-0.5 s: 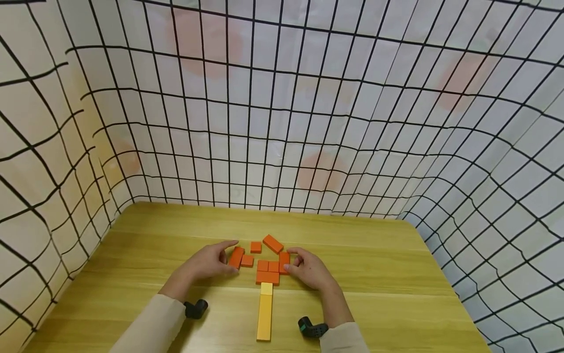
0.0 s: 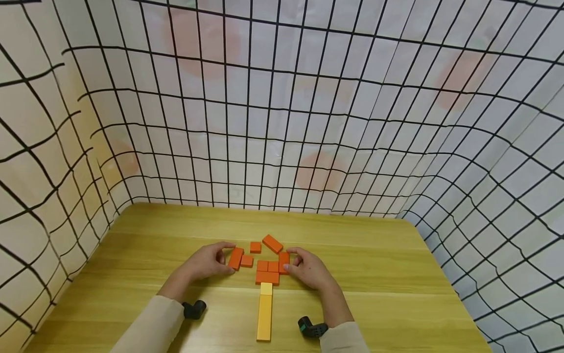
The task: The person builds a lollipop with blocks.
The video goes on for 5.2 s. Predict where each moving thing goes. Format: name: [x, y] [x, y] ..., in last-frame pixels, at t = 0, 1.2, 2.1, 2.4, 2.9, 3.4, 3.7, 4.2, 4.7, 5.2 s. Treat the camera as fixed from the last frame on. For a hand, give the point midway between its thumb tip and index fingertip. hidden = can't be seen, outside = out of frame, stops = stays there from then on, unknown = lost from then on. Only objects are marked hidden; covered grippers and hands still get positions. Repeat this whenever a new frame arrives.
orange rectangular block: [236, 258] [244, 279] [247, 271] [248, 268] [250, 260] stops
small orange square block: [247, 261] [247, 261] [249, 255] [250, 251] [251, 245] stops
left hand: [240, 258] [247, 279] [252, 271] [253, 268] [254, 260] stops

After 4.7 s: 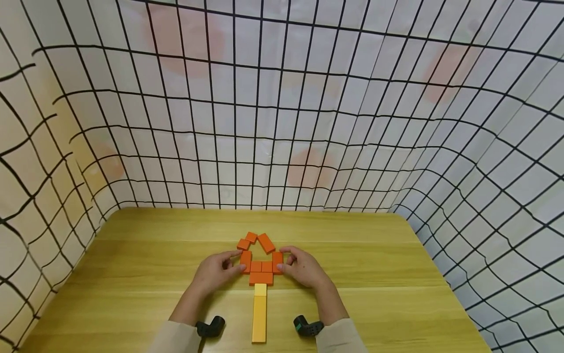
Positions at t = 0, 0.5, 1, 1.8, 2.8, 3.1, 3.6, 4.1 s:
right hand: [282, 257] [282, 258] [282, 258] [281, 251] [249, 240] stops

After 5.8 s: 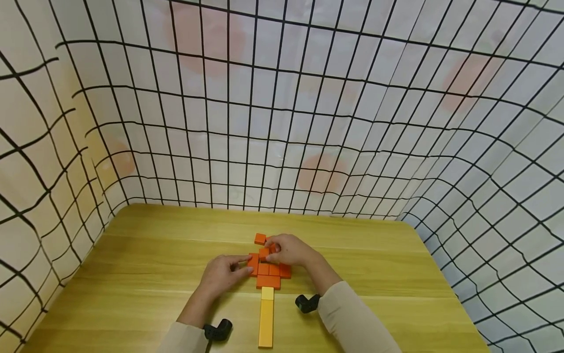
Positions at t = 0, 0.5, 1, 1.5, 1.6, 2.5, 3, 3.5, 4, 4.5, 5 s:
right hand: [269, 253] [269, 256] [270, 257] [269, 257] [269, 257] [269, 238] [267, 242] stops

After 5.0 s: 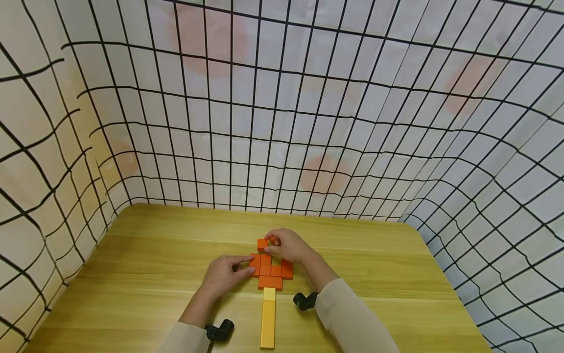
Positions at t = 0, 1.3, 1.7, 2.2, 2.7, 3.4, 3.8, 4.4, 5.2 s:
small orange square block: [263, 245] [277, 256] stops
right hand: [268, 244] [282, 257] [283, 259] [284, 259] [289, 259] [288, 256] [287, 247] stops

